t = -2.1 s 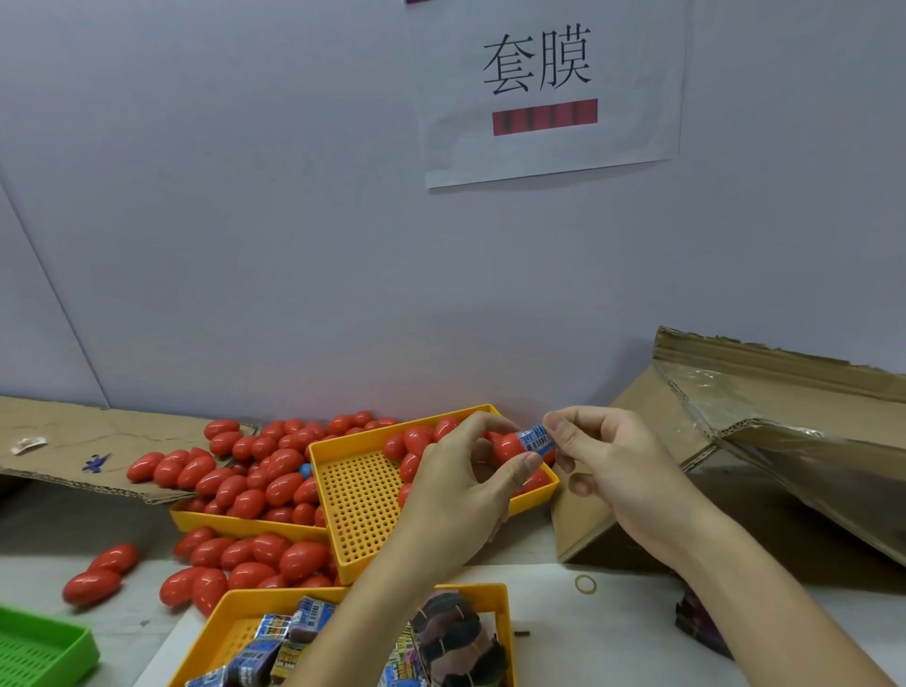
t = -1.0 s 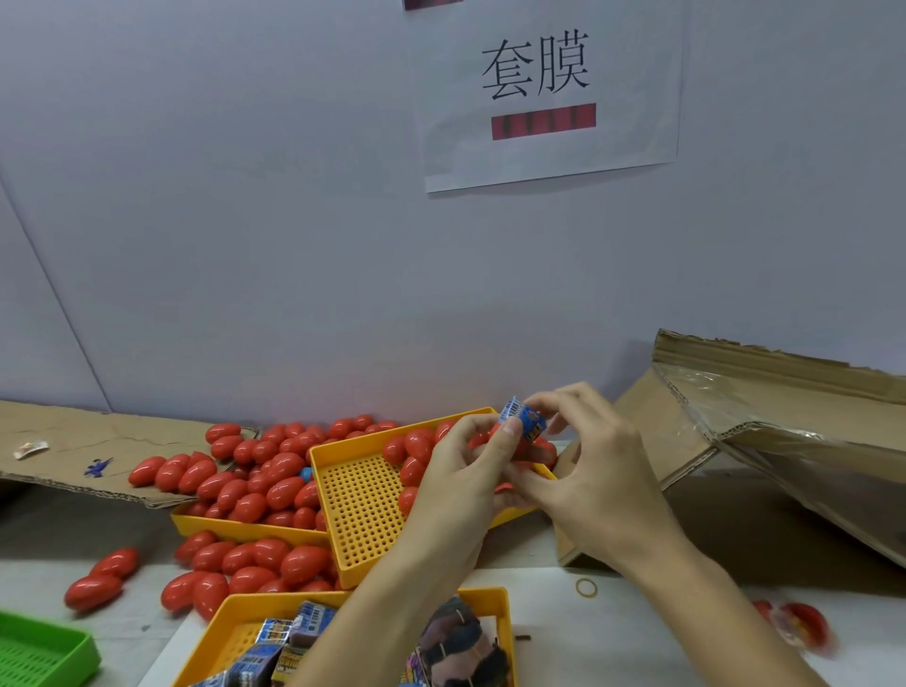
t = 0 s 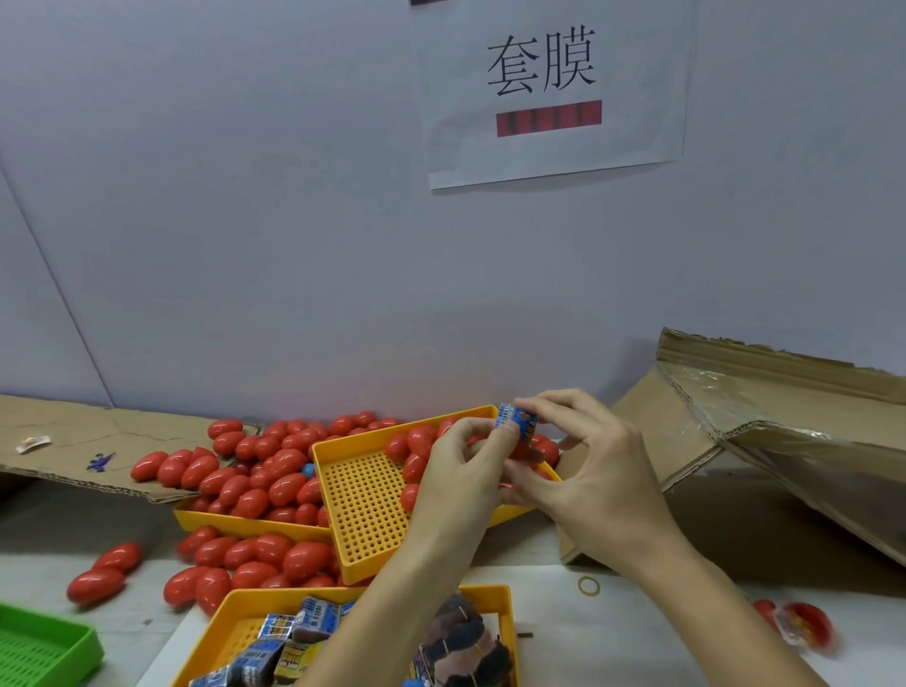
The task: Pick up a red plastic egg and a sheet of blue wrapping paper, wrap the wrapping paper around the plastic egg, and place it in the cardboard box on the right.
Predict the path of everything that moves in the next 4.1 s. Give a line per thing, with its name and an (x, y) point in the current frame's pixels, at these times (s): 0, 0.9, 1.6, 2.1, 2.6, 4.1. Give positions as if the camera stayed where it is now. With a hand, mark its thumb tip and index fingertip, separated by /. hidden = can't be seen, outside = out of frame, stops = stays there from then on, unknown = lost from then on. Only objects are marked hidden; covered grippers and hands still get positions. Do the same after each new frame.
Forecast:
red plastic egg: (515, 441) (512, 457) (509, 447) (516, 441) (509, 444) (537, 427)
blue printed wrapper sleeve: (515, 421) (517, 440) (512, 433) (514, 437) (506, 438) (537, 417)
left hand: (518, 417)/(524, 417) (517, 414)/(547, 433) (507, 416)/(548, 443) (532, 423)/(541, 453) (525, 420)/(539, 444) (522, 414)/(551, 421)
right hand: (499, 459)/(510, 393) (500, 478)/(491, 423) (492, 469)/(492, 404) (509, 464)/(504, 403) (503, 470)/(497, 413) (524, 454)/(519, 392)

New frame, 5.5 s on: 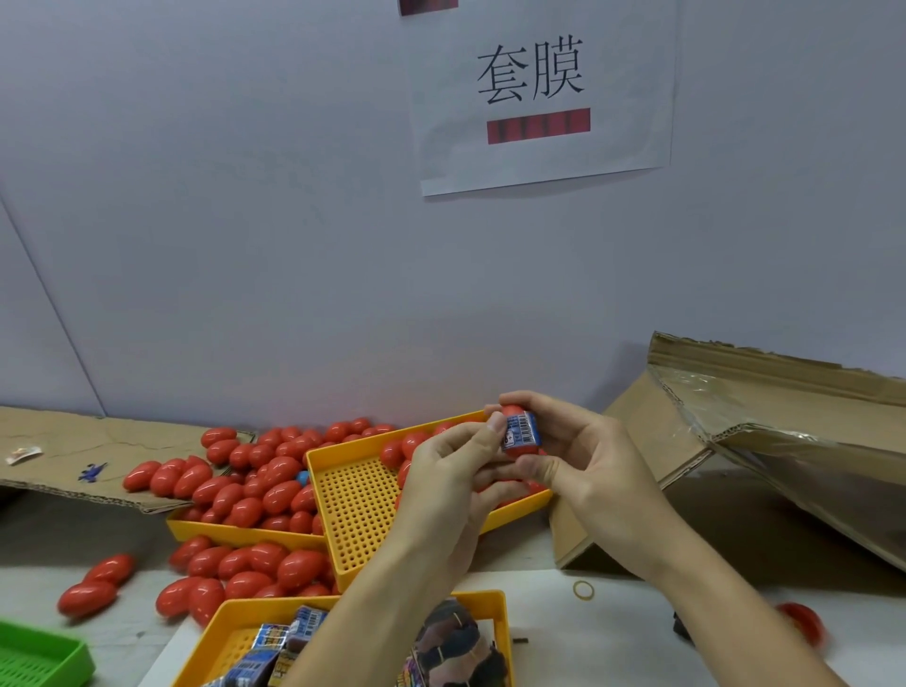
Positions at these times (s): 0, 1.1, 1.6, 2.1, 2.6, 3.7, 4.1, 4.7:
red plastic egg: (520, 429) (519, 430) (531, 425) (526, 424) (499, 425) (501, 416) hidden hidden
blue printed wrapper sleeve: (521, 431) (520, 432) (531, 426) (526, 425) (499, 424) (501, 414) hidden hidden
left hand: (505, 414)/(523, 422) (499, 408)/(528, 413) (514, 420)/(533, 428) (516, 414)/(548, 428) (491, 420)/(542, 416) (489, 405)/(486, 402) unknown
right hand: (511, 460)/(498, 402) (517, 466)/(502, 406) (509, 455)/(511, 389) (506, 451)/(512, 391) (493, 455)/(497, 386) (535, 453)/(521, 408) unknown

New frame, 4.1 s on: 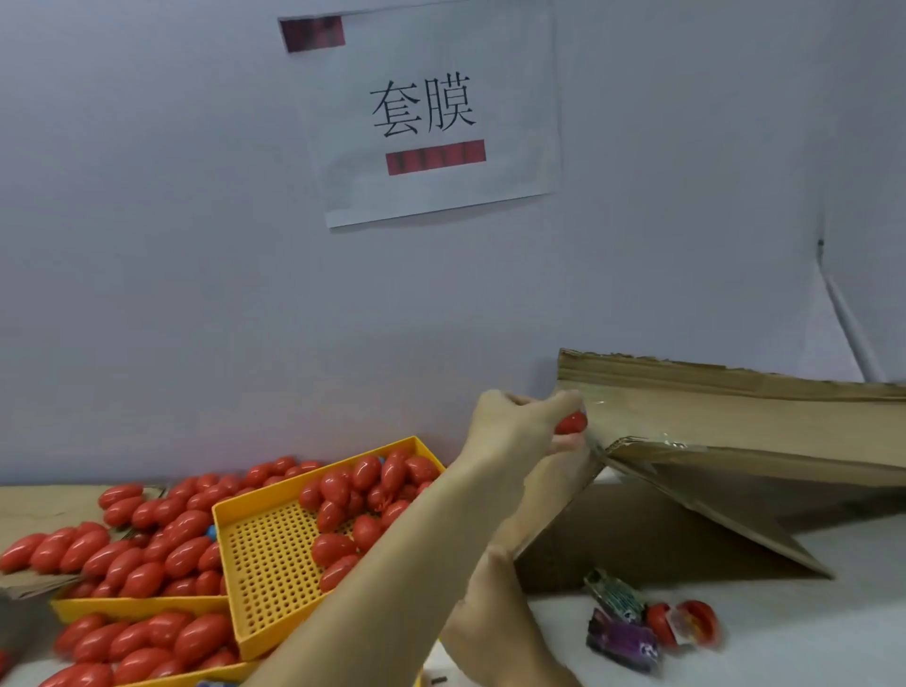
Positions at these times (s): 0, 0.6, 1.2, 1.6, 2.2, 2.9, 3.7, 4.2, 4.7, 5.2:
blue printed wrapper sleeve: hidden hidden outside outside outside outside (388, 507) (389, 494) (394, 494) (371, 499)

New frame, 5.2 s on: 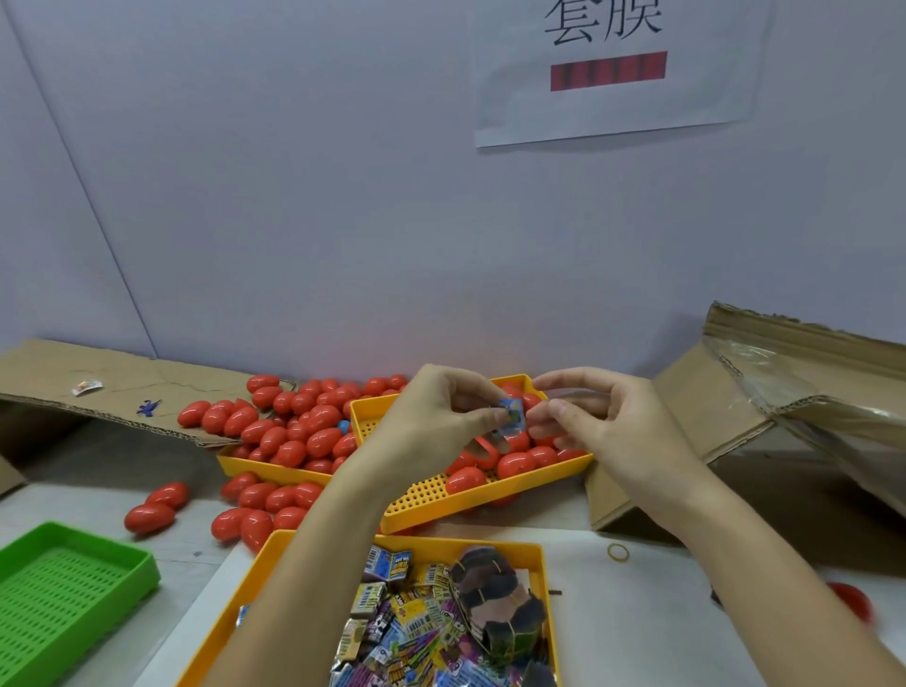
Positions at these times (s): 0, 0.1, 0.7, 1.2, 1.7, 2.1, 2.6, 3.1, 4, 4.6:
blue printed wrapper sleeve: (512, 415) (509, 409) (529, 415) (532, 425) (522, 441) (517, 444) (532, 425) (539, 430) (544, 407) (530, 420)
left hand: (506, 414)/(515, 412) (501, 407)/(516, 407) (526, 403)/(524, 405) (520, 423)/(525, 426) (518, 433)/(523, 435) (521, 433)/(520, 437) (526, 434)/(533, 434) (527, 431)/(545, 428) (542, 429)/(553, 415) (515, 421)/(527, 412)
right hand: (547, 401)/(533, 381) (551, 403)/(531, 381) (519, 435)/(524, 403) (534, 435)/(531, 395) (529, 428)/(518, 428) (512, 447)/(517, 416) (520, 437)/(518, 400) (537, 411)/(533, 382) (548, 400)/(528, 370) (546, 405)/(538, 367)

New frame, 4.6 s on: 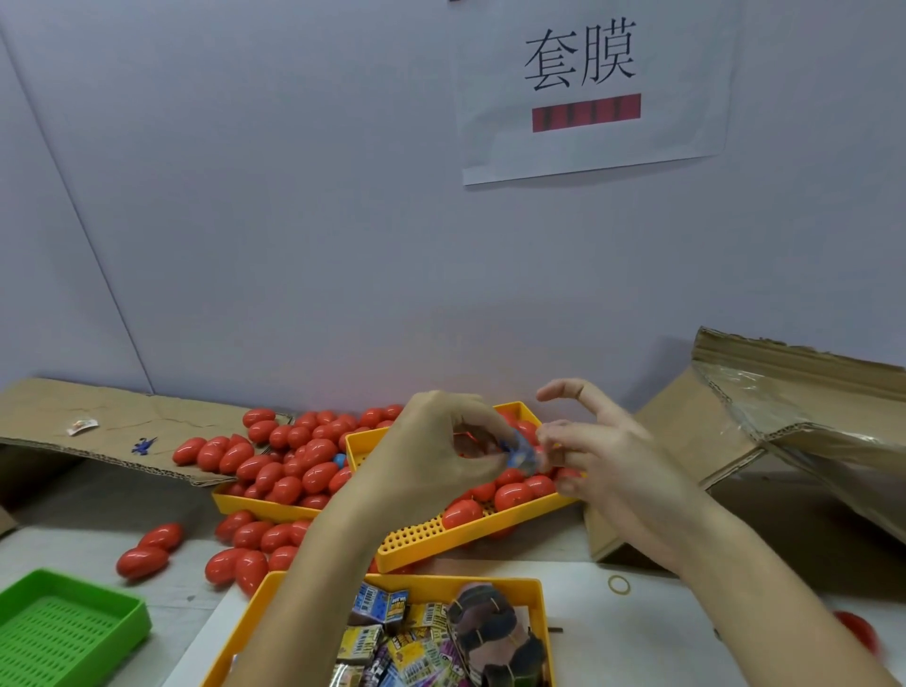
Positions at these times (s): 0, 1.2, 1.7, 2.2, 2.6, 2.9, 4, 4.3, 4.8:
blue printed wrapper sleeve: (522, 453) (530, 464) (521, 478) (554, 446) (554, 445) (556, 431) (575, 402) (565, 394) (552, 405)
red plastic egg: (462, 514) (462, 514) (462, 514) (462, 514) (469, 507) (494, 440) (494, 425) (492, 421) (482, 420)
left hand: (508, 455)/(519, 445) (520, 461)/(529, 461) (523, 471)/(532, 477) (479, 473)/(474, 473) (475, 504)/(478, 482) (502, 454)/(504, 423) (519, 425)/(522, 432) (542, 409)/(548, 401) (535, 400)/(540, 405)
right hand: (538, 438)/(529, 401) (520, 473)/(527, 470) (508, 475)/(517, 483) (560, 441)/(559, 456) (558, 440)/(553, 453) (564, 426)/(556, 439) (587, 394)/(576, 403) (580, 393)/(570, 409) (565, 401)/(544, 400)

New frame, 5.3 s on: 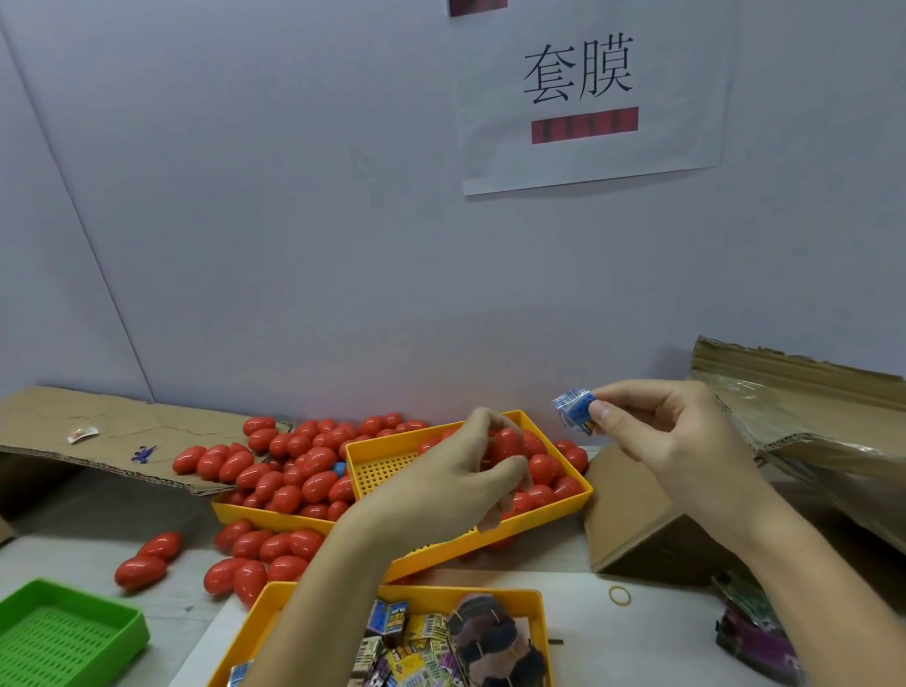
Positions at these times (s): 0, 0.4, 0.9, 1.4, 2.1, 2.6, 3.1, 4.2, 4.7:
blue printed wrapper sleeve: (575, 409) (555, 431) (554, 440) (554, 445) (559, 438) (556, 423) (551, 402) (550, 398) (565, 408)
red plastic egg: (504, 446) (534, 457) (537, 464) (537, 465) (541, 453) (536, 436) (536, 420) (523, 404) (537, 416)
left hand: (527, 455)/(528, 438) (564, 475)/(545, 445) (567, 481)/(540, 446) (566, 483)/(545, 443) (555, 460)/(544, 436) (548, 434)/(549, 414) (530, 405)/(535, 394) (538, 405)/(536, 385) (555, 422)/(548, 396)
right hand: (589, 405)/(573, 399) (563, 429)/(552, 421) (563, 442)/(551, 433) (566, 449)/(553, 440) (572, 448)/(561, 441) (574, 437)/(557, 419) (577, 424)/(565, 371) (573, 418)/(561, 403) (577, 405)/(564, 392)

